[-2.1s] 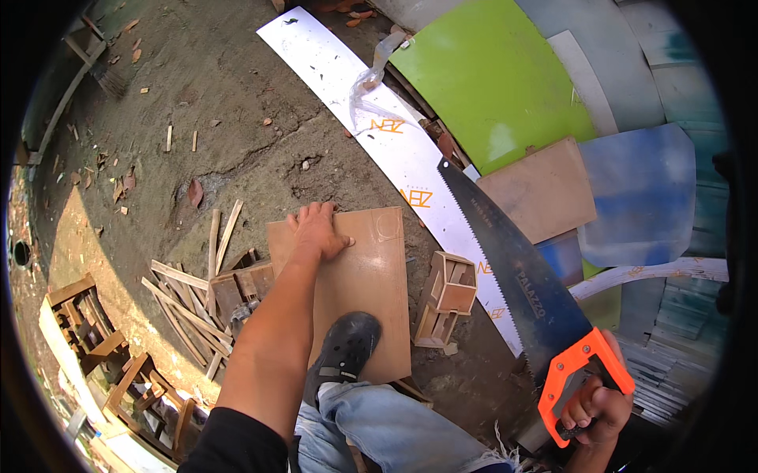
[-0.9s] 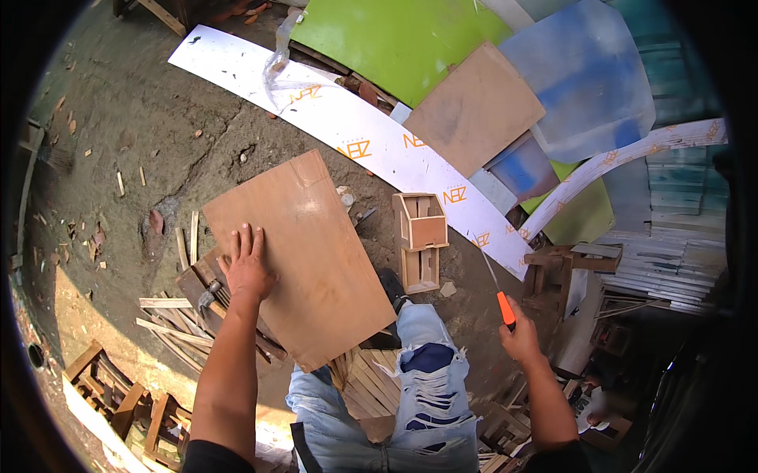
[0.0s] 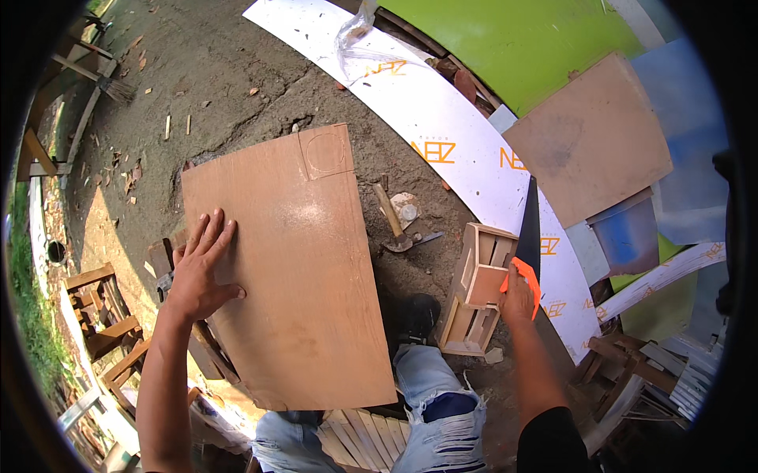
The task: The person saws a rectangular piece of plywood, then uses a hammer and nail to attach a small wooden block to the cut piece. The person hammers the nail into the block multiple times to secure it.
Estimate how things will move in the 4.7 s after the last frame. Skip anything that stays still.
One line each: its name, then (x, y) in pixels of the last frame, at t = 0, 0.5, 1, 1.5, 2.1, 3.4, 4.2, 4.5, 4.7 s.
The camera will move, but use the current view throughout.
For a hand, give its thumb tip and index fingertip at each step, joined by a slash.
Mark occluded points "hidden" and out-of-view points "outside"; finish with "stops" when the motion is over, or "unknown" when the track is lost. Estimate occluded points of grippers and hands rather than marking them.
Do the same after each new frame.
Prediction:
large plywood sheet: (290, 266) (271, 280) (294, 285) (304, 287) (225, 249) (270, 248) stops
left hand: (235, 303)/(231, 219) (215, 248)/(205, 196) (149, 333)/(147, 328) (178, 418)/(174, 410) (199, 449)/(195, 445) (342, 327)/(338, 318) unknown
right hand: (509, 294)/(515, 263) (473, 266)/(487, 241) (396, 320)/(399, 303) (375, 329)/(362, 309) (246, 349)/(247, 321) (461, 315)/(449, 309) (456, 309)/(445, 304) (454, 307)/(444, 303) (451, 310)/(438, 304)

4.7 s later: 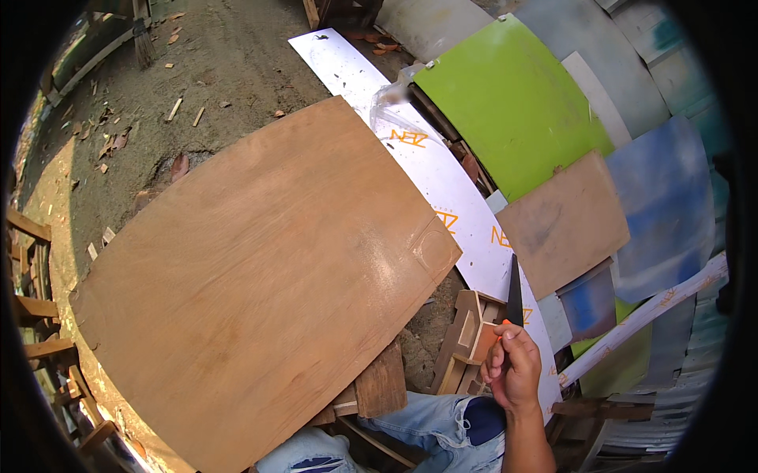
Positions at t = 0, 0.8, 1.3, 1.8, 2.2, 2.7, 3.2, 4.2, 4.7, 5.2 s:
large plywood sheet: (267, 272) (267, 272) (244, 245) (242, 258) (243, 263) (242, 265) (246, 271) (243, 289) stops
small square plywood piece: hidden hidden hidden (423, 289) (418, 288) (409, 294) (426, 294) (429, 317) (408, 313) (432, 309)
long metal nail: hidden (72, 417) (271, 320) (287, 321) (287, 322) (281, 321) (283, 320) (290, 319) (290, 317) (255, 315)
right hand: (509, 332)/(496, 330) (457, 271)/(455, 252) (414, 271)/(415, 266) (397, 285)/(407, 268) (423, 258)/(407, 269) (406, 260)/(391, 275) (402, 287)/(421, 264) (425, 321)/(413, 289) (400, 317)/(409, 274) (457, 289)/(422, 291)

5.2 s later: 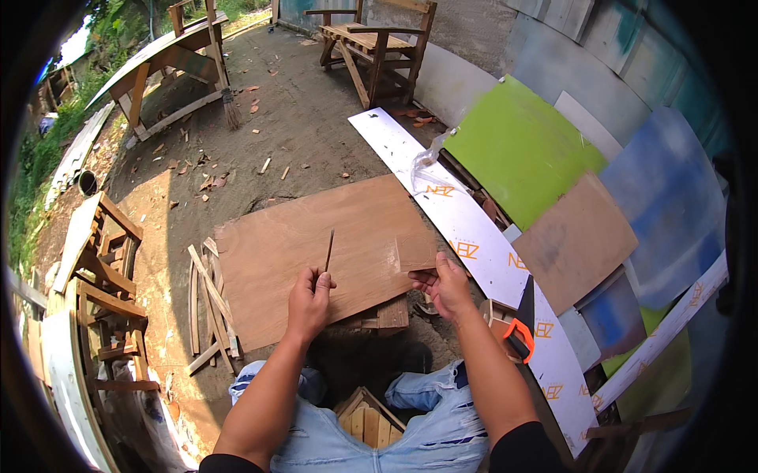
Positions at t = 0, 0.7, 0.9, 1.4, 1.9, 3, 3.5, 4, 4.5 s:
large plywood sheet: (322, 257) (322, 257) (324, 259) (325, 267) (312, 266) (397, 242) (401, 261) (396, 262) (344, 264)
small square plywood piece: (417, 252) (364, 271) (339, 253) (321, 250) (359, 274) (432, 287) stops
claw hammer with wooden handle: hidden hidden hidden hidden hidden (276, 249) (281, 247) (257, 236) (260, 251)
long metal nail: (329, 252) hidden hidden hidden (337, 271) (300, 262) (285, 231) (247, 213) (218, 218)
left hand: (327, 276)/(328, 275) (349, 269)/(353, 268) (325, 255)/(329, 255) (311, 253)/(314, 254) (333, 269)/(338, 272) (280, 270)/(285, 278) (294, 252)/(272, 252) (265, 237)/(247, 238) (267, 233)/(246, 239)
right hand: (439, 252)/(421, 257) (394, 274)/(387, 279) (425, 253)/(438, 256) (411, 286)/(414, 299) (373, 299)/(377, 251) (517, 245)/(503, 254) (509, 264)/(498, 273) (496, 259)/(486, 272) (440, 253)/(443, 261)

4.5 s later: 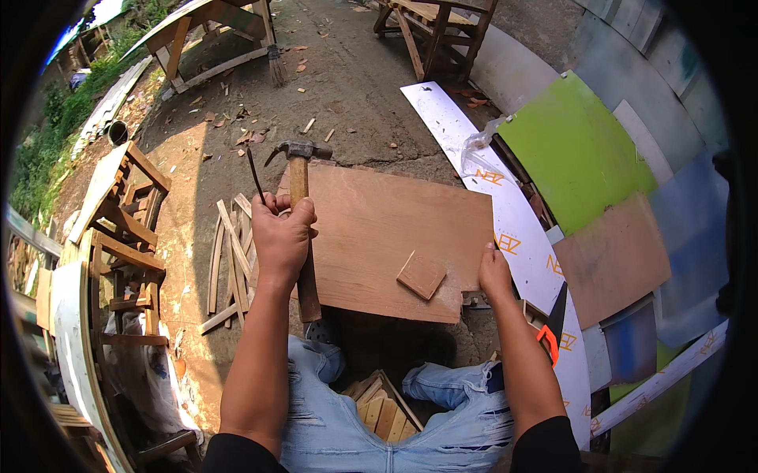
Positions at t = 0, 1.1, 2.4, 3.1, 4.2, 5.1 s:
claw hammer with wooden handle: (301, 219) (492, 303) (473, 278) (472, 275) (482, 278) (460, 254)
long metal nail: (255, 175) (436, 263) (429, 251) (407, 231) (412, 241) (419, 239)
left hand: (311, 198)/(285, 202) (426, 295)/(405, 260) (412, 243)/(409, 243) (405, 230)/(408, 221) (410, 241)/(412, 235) (420, 241)/(421, 232)
right hand: (488, 244)/(488, 253) (502, 266)/(495, 270) (450, 260)/(453, 254) (453, 252)/(455, 248) (465, 256)/(467, 253) (451, 267)/(455, 234)

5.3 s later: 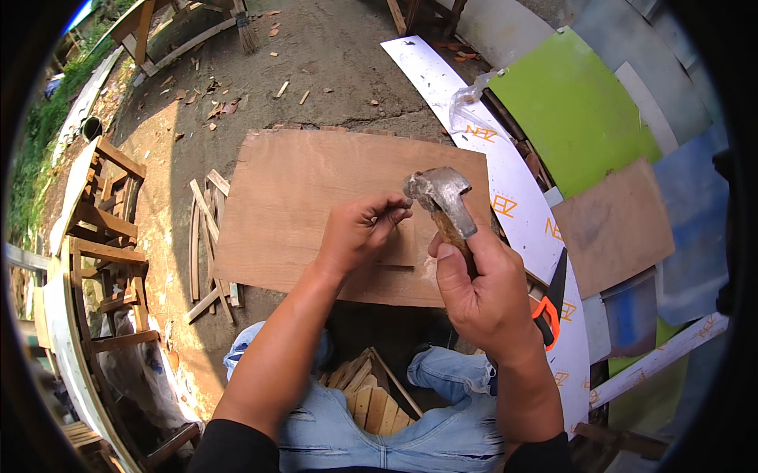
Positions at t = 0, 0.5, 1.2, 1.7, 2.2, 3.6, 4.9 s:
small square plywood piece: (396, 246) (396, 246) (396, 246) (400, 237) (393, 257) (391, 258) (384, 263)
claw hammer with wooden handle: (456, 242) (460, 239) (459, 240) (475, 227) (449, 227) (440, 225) (440, 225)
long metal nail: (402, 210) (404, 211) (404, 211) (396, 204) (402, 223) (406, 235) (408, 249)
left hand: (402, 214)/(406, 201) (401, 214)/(403, 204) (402, 214)/(404, 205) (395, 210)/(398, 202) (395, 227)/(399, 219) (389, 285)/(382, 223) (382, 279)/(371, 229)
right hand: (437, 250)/(443, 203) (437, 253)/(442, 207) (437, 255)/(444, 212) (460, 228)/(470, 197) (437, 219)/(447, 192) (421, 238)/(422, 233) (424, 253)/(422, 249)

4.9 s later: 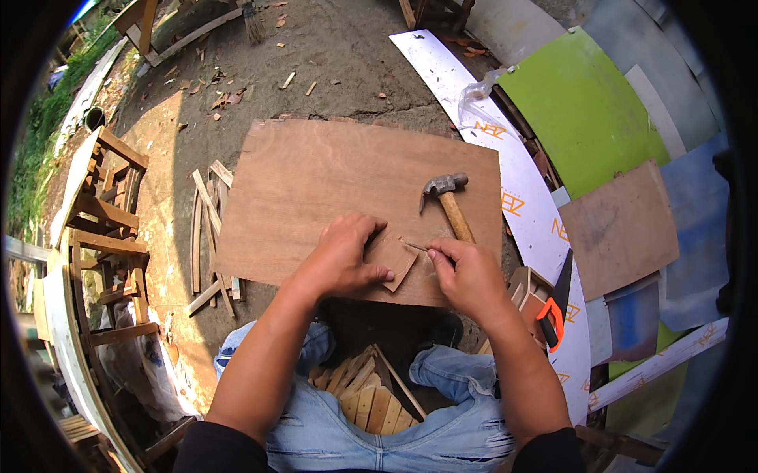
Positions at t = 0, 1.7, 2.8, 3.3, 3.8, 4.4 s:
long metal nail: (418, 247) (410, 253) (412, 250) (413, 241) (397, 207) (385, 211)
left hand: (390, 276)/(379, 225) (389, 278)/(390, 231) (391, 275)/(388, 225) (392, 243)/(407, 223) (396, 229)/(395, 222) (391, 230)/(388, 223)
right hand: (434, 252)/(432, 248) (418, 272)/(422, 269) (419, 265)/(420, 251) (435, 254)/(436, 240) (448, 239)/(470, 190) (466, 255)/(480, 221)

